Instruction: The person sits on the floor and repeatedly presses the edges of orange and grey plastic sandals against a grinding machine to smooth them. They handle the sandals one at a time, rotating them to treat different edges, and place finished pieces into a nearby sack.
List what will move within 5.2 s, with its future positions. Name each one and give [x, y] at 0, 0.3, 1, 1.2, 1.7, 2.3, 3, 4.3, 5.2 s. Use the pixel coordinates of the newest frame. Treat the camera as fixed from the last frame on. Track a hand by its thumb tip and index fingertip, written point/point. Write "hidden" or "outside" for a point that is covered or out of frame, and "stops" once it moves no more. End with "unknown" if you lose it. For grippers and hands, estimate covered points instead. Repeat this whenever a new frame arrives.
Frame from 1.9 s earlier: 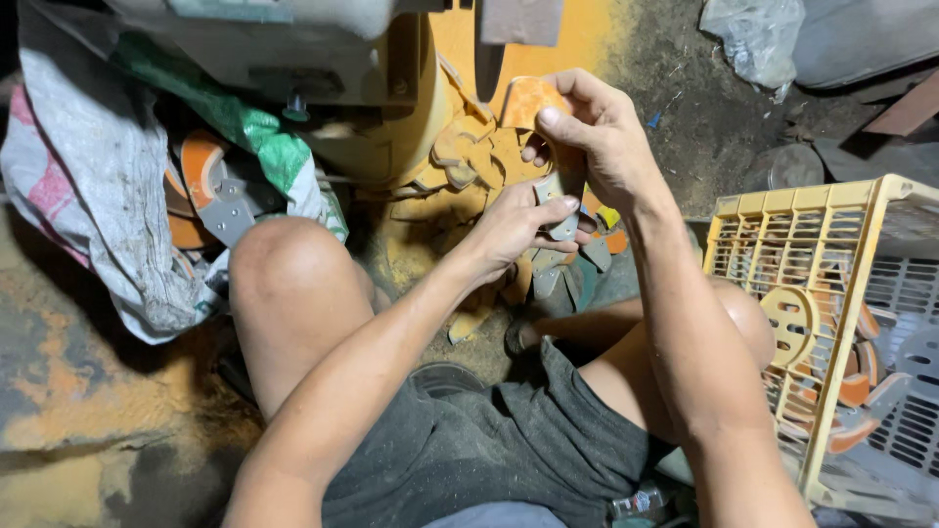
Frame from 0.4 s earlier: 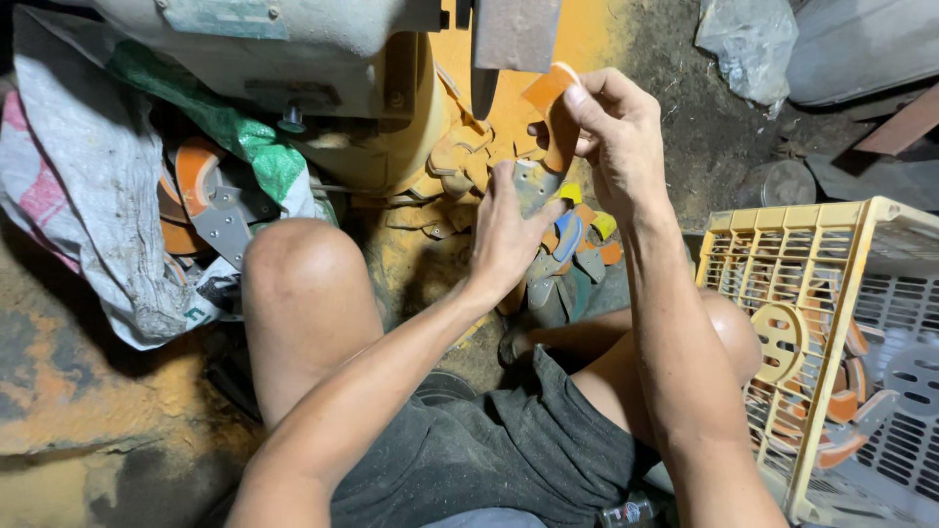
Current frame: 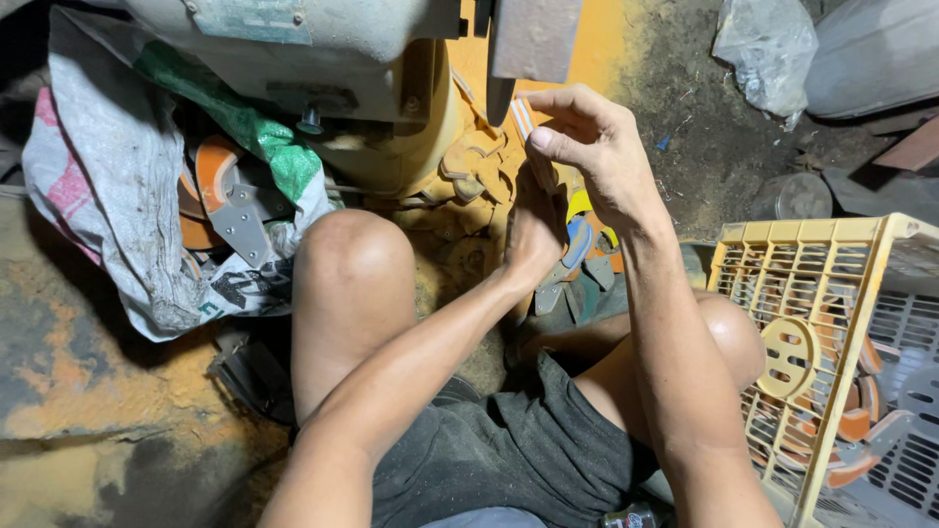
curved orange and grey sandal piece: [540, 158] [539, 163] [539, 165] [533, 167] [522, 169] [517, 161] [516, 146] [520, 198] [530, 103]
left hand: [544, 210]/[543, 171] [560, 229]/[556, 220] [562, 241]/[565, 240] [563, 228]/[561, 244] [549, 224]/[539, 252] [535, 213]/[529, 234] [528, 193]/[520, 223] [464, 182]/[469, 158] [519, 135]/[529, 137]
right hand: [534, 140]/[529, 103] [532, 140]/[523, 102] [537, 135]/[526, 100] [533, 139]/[525, 101] [525, 143]/[524, 100] [523, 131]/[526, 93] [525, 108]/[531, 77] [558, 227]/[539, 203] [571, 78]/[551, 88]

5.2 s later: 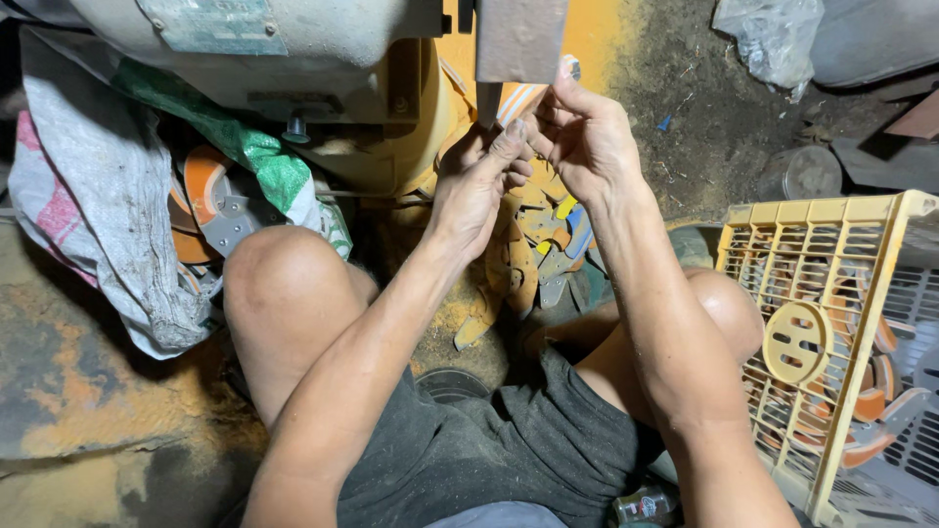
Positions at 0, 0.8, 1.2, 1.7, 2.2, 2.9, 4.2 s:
curved orange and grey sandal piece: [524, 100] [524, 106] [522, 111] [518, 121] [512, 125] [510, 145] [514, 120]
left hand: [513, 134]/[525, 134] [518, 127]/[540, 129] [520, 127]/[538, 132] [525, 131]/[538, 135] [527, 143]/[549, 140] [532, 162]/[548, 158] [536, 156]/[537, 144]
right hand: [565, 72]/[545, 82] [552, 68]/[557, 94] [542, 75]/[545, 84] [533, 79]/[530, 74] [525, 96]/[518, 81] [505, 108]/[501, 89] [532, 73]/[526, 82]

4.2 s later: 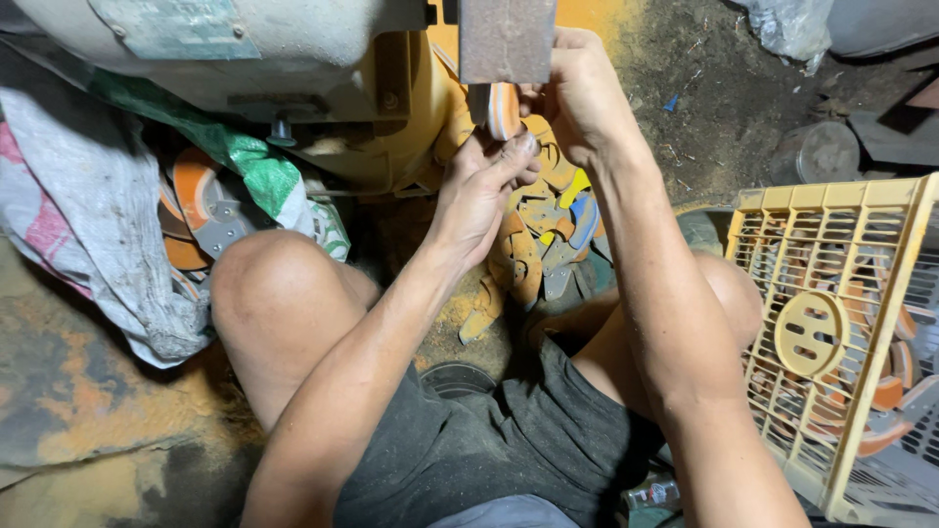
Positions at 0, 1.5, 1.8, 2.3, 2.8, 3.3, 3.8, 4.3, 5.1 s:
curved orange and grey sandal piece: [503, 106] [489, 111] [484, 113] [482, 116] [483, 120] [479, 127] [477, 137] [478, 140] [510, 143]
left hand: [528, 144]/[530, 130] [482, 140]/[465, 155] [480, 138]/[462, 150] [479, 141]/[456, 172] [475, 147]/[454, 177] [467, 154]/[453, 172] [464, 163]/[451, 169] [461, 166]/[450, 168] [480, 162]/[469, 151]
right hand: [521, 53]/[515, 63] [503, 98]/[528, 44] [499, 97]/[523, 41] [495, 99]/[518, 42] [493, 108]/[511, 50] [487, 118]/[505, 56] [488, 128]/[502, 79] [487, 136]/[502, 100] [526, 120]/[531, 80]

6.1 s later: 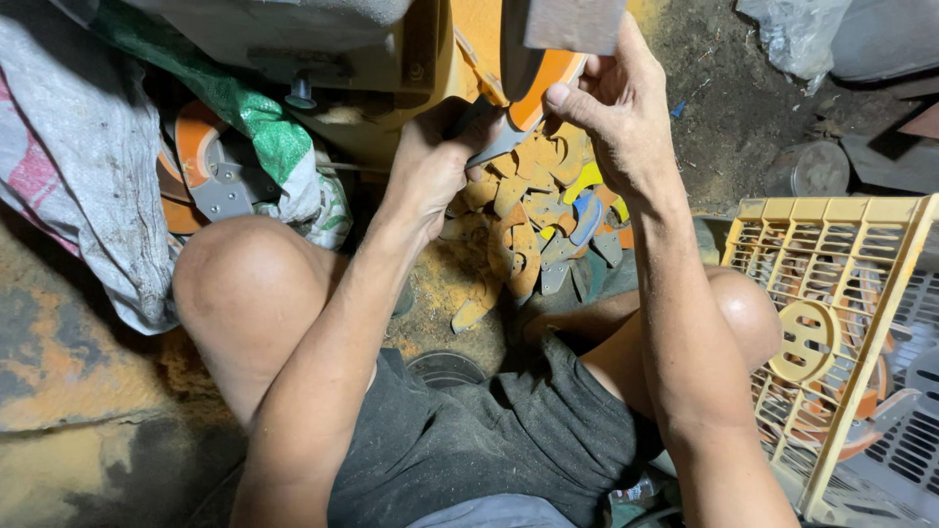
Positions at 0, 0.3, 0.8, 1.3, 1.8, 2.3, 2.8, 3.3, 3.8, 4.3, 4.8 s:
curved orange and grey sandal piece: [525, 109] [519, 112] [514, 119] [509, 126] [508, 135] [531, 136] [536, 107] [540, 103] [533, 107] [512, 119] [335, 92]
left hand: [497, 117]/[492, 138] [487, 116]/[488, 124] [484, 115]/[479, 138] [478, 117]/[474, 142] [469, 138]/[473, 138] [485, 135]/[476, 115] [496, 119]/[495, 124] [499, 111]/[497, 133] [493, 111]/[491, 131] [468, 122]/[469, 121] [300, 91]/[284, 61]
right hand: [547, 93]/[571, 8] [539, 99]/[573, 16] [534, 111]/[576, 32] [527, 127]/[567, 55] [529, 143]/[566, 77] [547, 143]/[577, 75] [555, 106]/[583, 14] [556, 94]/[579, 23] [542, 100]/[577, 15] [523, 125]/[564, 53] [518, 200]/[522, 164]

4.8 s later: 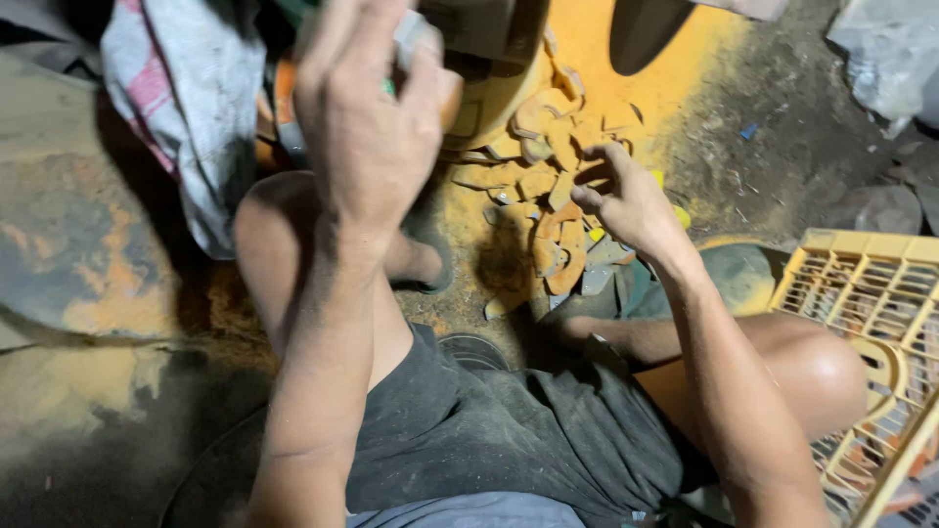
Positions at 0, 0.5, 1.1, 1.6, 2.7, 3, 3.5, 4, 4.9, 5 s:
curved orange and grey sandal piece: [418, 59] [314, 136] [288, 116] stops
curved orange and grey sandal piece: hidden hidden [549, 259] [670, 193] [693, 118] [692, 115] [674, 135] [664, 117] [643, 124] [646, 121]
left hand: [414, 40]/[409, 7] [326, 83]/[304, 81] [506, 203]/[477, 187] [591, 224]/[612, 198] [696, 154]/[705, 166] [698, 142]/[707, 155] [659, 189]/[650, 181] [632, 185]/[610, 115] [624, 229]/[632, 227] [629, 226]/[637, 227]
right hand: [575, 191]/[583, 157] [576, 201]/[586, 187] [567, 236]/[568, 235] [666, 151]/[650, 190] [679, 50]/[673, 48] [678, 40]/[675, 38] [721, 84]/[680, 92] [711, 58]/[692, 74] [684, 90]/[671, 43] [684, 87]/[674, 38]

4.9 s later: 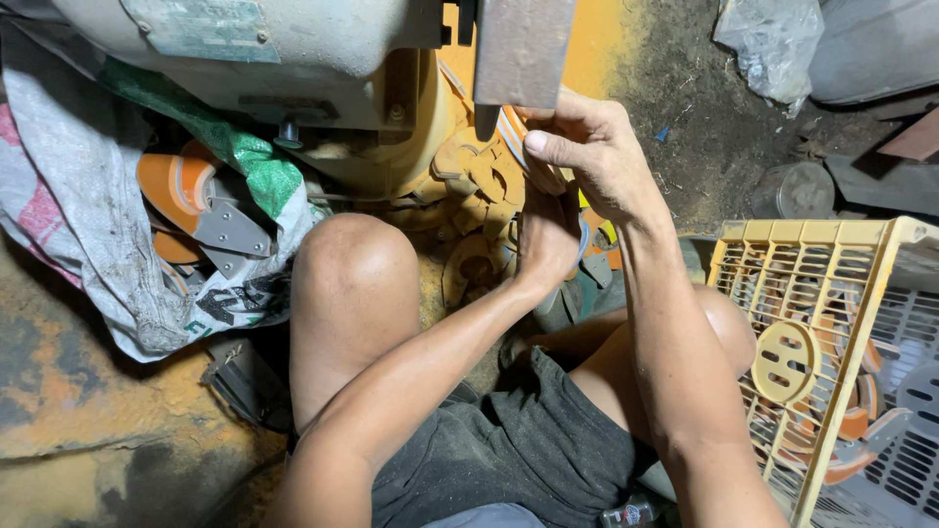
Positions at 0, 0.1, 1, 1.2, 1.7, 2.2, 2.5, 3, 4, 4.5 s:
curved orange and grey sandal piece: [534, 161] [535, 159] [526, 165] [525, 169] [519, 165] [508, 156] [507, 151] [506, 141] [528, 148] [564, 143]
left hand: [553, 251]/[560, 247] [556, 247]/[563, 248] [570, 225]/[564, 245] [567, 223]/[553, 254] [545, 222]/[531, 255] [529, 206]/[515, 227] [524, 202]/[512, 222] [520, 191]/[510, 218] [463, 183]/[464, 177] [498, 225]/[468, 178]
right hand: [529, 147]/[514, 104] [528, 144]/[514, 99] [523, 144]/[512, 97] [522, 146]/[513, 98] [520, 138]/[518, 98] [513, 122]/[520, 84] [515, 116]/[521, 77] [518, 110]/[529, 79] [571, 141]/[557, 77] [545, 191]/[548, 187]

